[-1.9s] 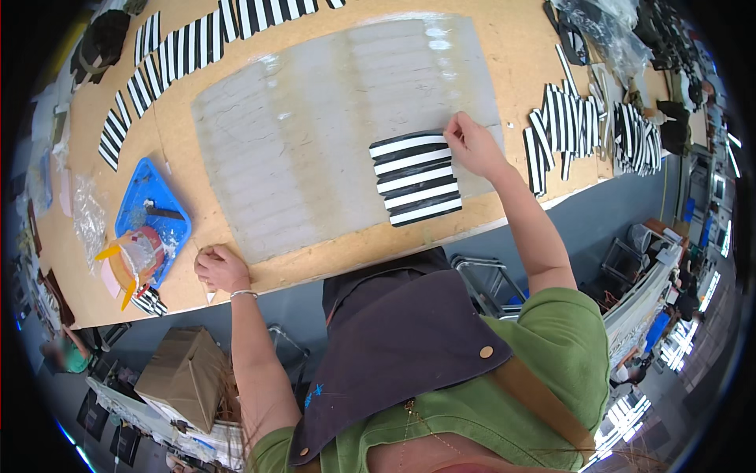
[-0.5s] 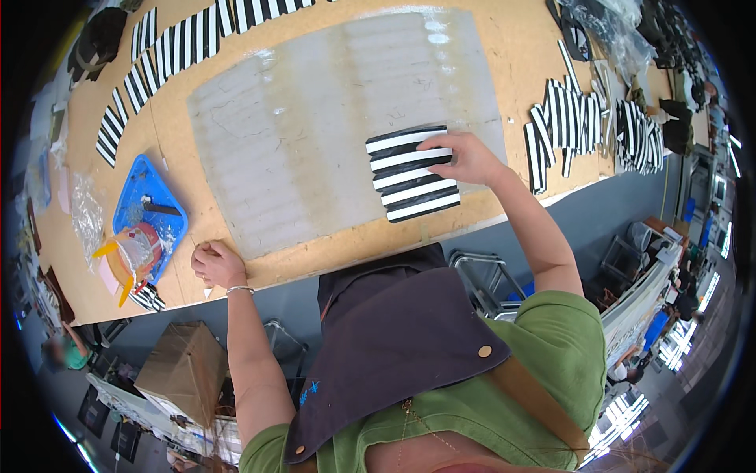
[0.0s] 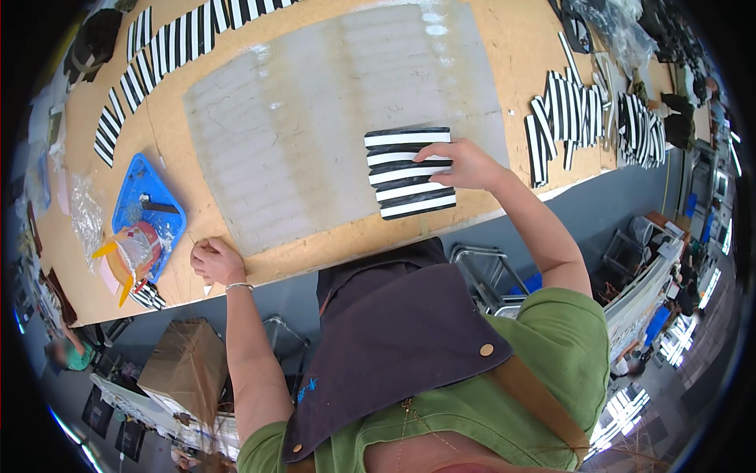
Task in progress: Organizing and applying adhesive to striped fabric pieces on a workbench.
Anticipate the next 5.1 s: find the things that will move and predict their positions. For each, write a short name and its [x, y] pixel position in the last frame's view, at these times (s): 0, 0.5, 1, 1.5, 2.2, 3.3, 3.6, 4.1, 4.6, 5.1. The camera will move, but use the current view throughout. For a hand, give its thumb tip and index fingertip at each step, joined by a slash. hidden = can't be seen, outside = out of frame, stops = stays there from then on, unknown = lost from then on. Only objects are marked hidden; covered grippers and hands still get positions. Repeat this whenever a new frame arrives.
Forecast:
bunch of three black-and-white strips: [409, 154] [411, 156] [383, 102] outside outside stops
pair of black-and-white strips: [417, 199] [417, 199] [417, 199] [417, 199] [417, 199] [398, 172] [394, 177] [214, 12] outside outside
right hand: [439, 179]/[420, 161] [433, 182]/[420, 165] [410, 128]/[387, 108] outside outside [434, 160]/[431, 151] [424, 175]/[411, 159] [245, 11]/outside outside [232, 26]/[236, 18]

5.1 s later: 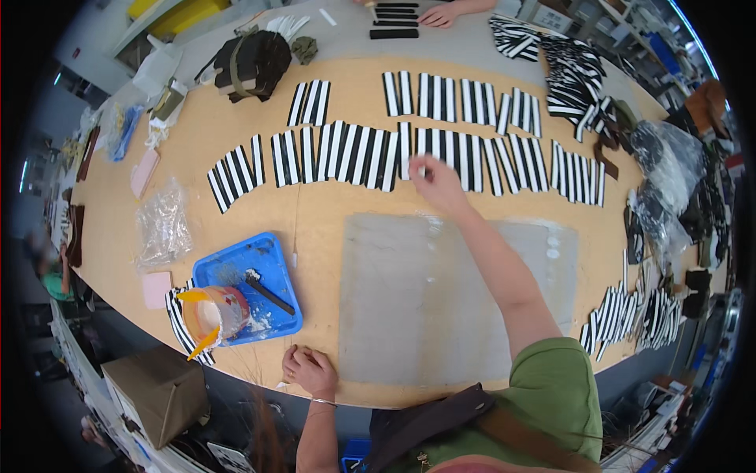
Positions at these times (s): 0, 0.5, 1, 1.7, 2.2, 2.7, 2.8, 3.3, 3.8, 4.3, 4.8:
left hand: [314, 354]/[308, 355] [301, 329]/[294, 329] [300, 387]/[302, 402] [359, 417]/[360, 425] [383, 394]/[384, 399] [371, 427]/[369, 391] [350, 416]/[339, 390] [379, 412]/[371, 399] [387, 449]/[382, 432] [385, 448]/[383, 430] [386, 431]/[389, 409]
right hand: [411, 174]/[412, 165] [495, 390]/[494, 396] [564, 360]/[567, 358] [573, 332]/[578, 332] [522, 350]/[523, 338] [344, 379]/[347, 354] [337, 400]/[337, 381] [352, 408]/[344, 403] [370, 381]/[367, 380] [371, 396]/[362, 396] [374, 380]/[374, 377]

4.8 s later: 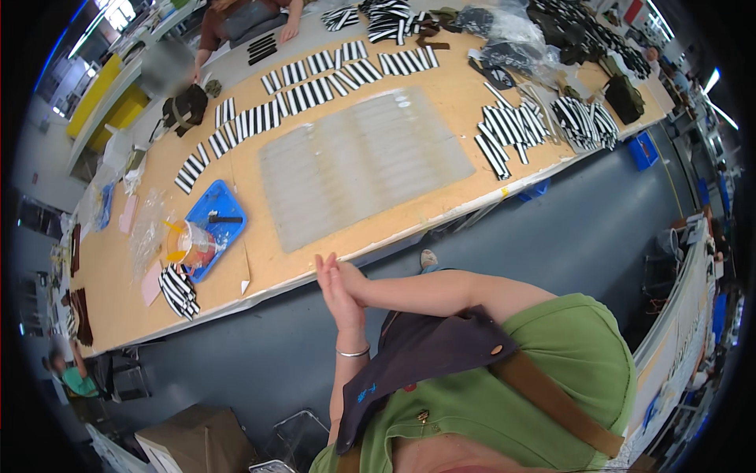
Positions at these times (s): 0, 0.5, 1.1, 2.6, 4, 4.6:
stack of black-and-white strips: [493, 153] [493, 153] [493, 153] [502, 158] [281, 165] [281, 165]
black-and-white fabric strip: hidden hidden hidden hidden [295, 181] [290, 144]
left hand: [327, 271]/[325, 255] [324, 282]/[339, 281] [325, 274]/[320, 270] [305, 282]/[316, 296] [291, 196]/[285, 192] [282, 151]/[277, 153]
right hand: [328, 271]/[332, 275] [323, 270]/[315, 288] [361, 258]/[357, 258] [503, 166]/[520, 159] [315, 187]/[312, 179] [310, 141]/[313, 139]

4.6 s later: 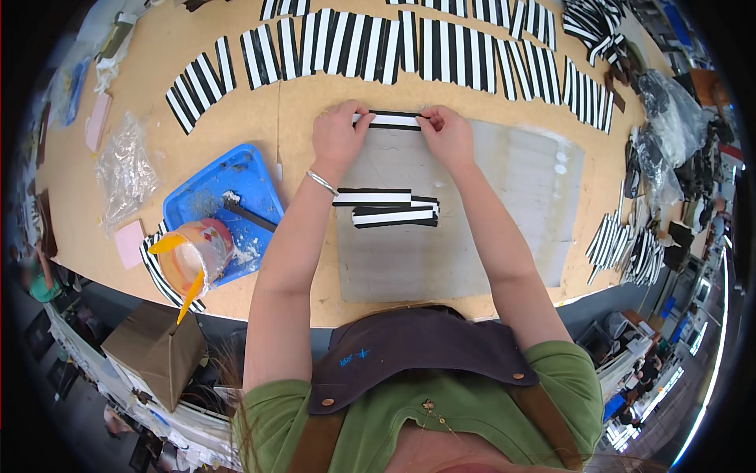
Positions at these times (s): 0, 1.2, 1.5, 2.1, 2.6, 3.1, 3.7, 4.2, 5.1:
black-and-white fabric strip: [372, 197] [376, 179] [392, 138] stops
black-and-white fabric strip: hidden hidden hidden hidden [394, 217] [393, 197] [391, 170] [391, 154] [386, 155]
left hand: [372, 116]/[362, 114] [364, 188]/[357, 176] [365, 140]/[363, 135] [359, 148]/[355, 137] [375, 219]/[375, 211] [377, 203]/[377, 187] [373, 173]/[368, 169] [369, 148]/[362, 145] [375, 204]/[371, 192]
right hand: [421, 122]/[426, 118] [401, 184]/[410, 179] [419, 137]/[424, 134] [417, 149]/[423, 140] [408, 218]/[411, 210] [411, 199]/[415, 190] [412, 177]/[419, 170] [417, 150]/[424, 149] [410, 206]/[416, 195]

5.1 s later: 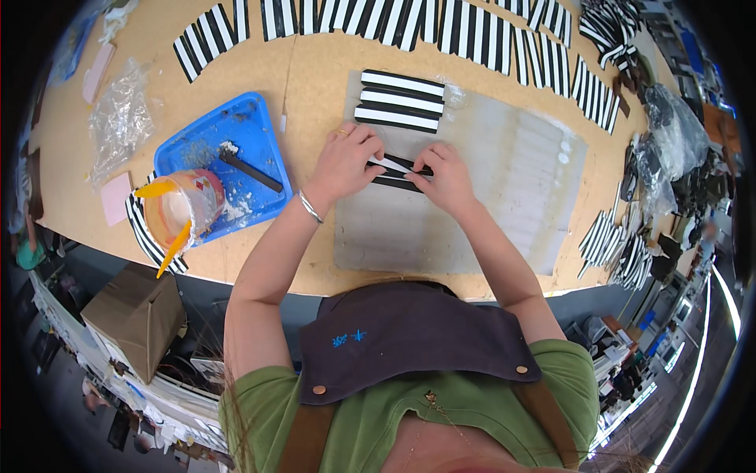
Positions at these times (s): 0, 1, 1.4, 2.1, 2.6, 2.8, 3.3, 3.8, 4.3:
stack of black-and-white strips: [396, 180] [401, 174] [402, 184] [389, 212] [384, 214] [384, 214] [389, 218] [382, 237] [382, 237]
black-and-white fabric strip: [392, 166] [396, 135] stops
black-and-white fabric strip: hidden hidden hidden [389, 218] [397, 158] [397, 154] stops
black-and-white fabric strip: hidden hidden hidden hidden hidden hidden hidden [390, 214] [393, 172]
left hand: [378, 168]/[376, 156] [385, 180]/[388, 159] [383, 189]/[384, 173] [372, 222]/[373, 212] [374, 153]/[373, 145] [374, 148]/[369, 144] [372, 215]/[371, 203] [370, 214]/[366, 211] [369, 168]/[367, 167]
right hand: [413, 175]/[420, 164] [413, 187]/[422, 168] [411, 189]/[420, 174] [407, 221]/[412, 211] [422, 160]/[428, 157] [422, 156]/[429, 153] [403, 213]/[407, 203] [403, 221]/[408, 216] [417, 174]/[422, 170]

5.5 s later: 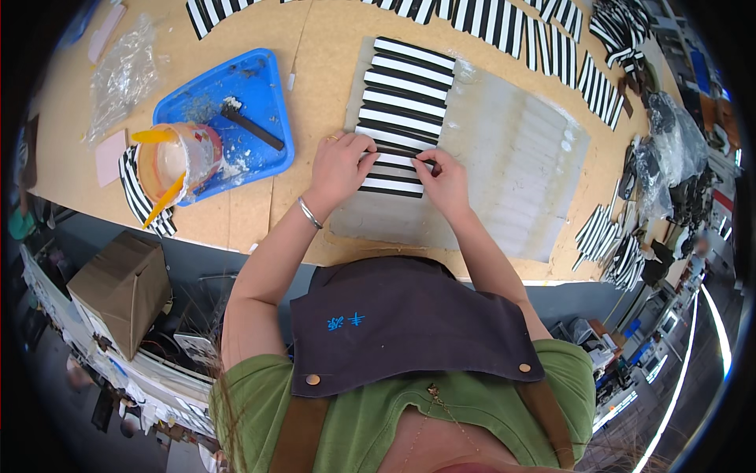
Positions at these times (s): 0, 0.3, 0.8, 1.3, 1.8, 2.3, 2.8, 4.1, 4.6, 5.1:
stack of black-and-white strips: [390, 186] [390, 186] [390, 186] [390, 186] [390, 186] [390, 186] [390, 202] [380, 189] stops
black-and-white fabric strip: hidden hidden hidden [389, 196] [390, 179] [388, 174] stops
left hand: [375, 157]/[370, 154] [374, 152]/[368, 149] [371, 190]/[369, 179] [370, 195]/[368, 186] [363, 174]/[363, 169] [361, 168]/[359, 165] [373, 198]/[369, 189] [403, 224]/[407, 201] [460, 234]/[466, 228] [474, 203]/[470, 188]
right hand: [417, 164]/[421, 159] [417, 159]/[423, 156] [405, 192]/[411, 181] [403, 199]/[413, 196] [411, 183]/[415, 180] [411, 177]/[416, 173] [401, 198]/[411, 194] [397, 218]/[390, 221] [544, 263]/[554, 254] [612, 143]/[612, 138]

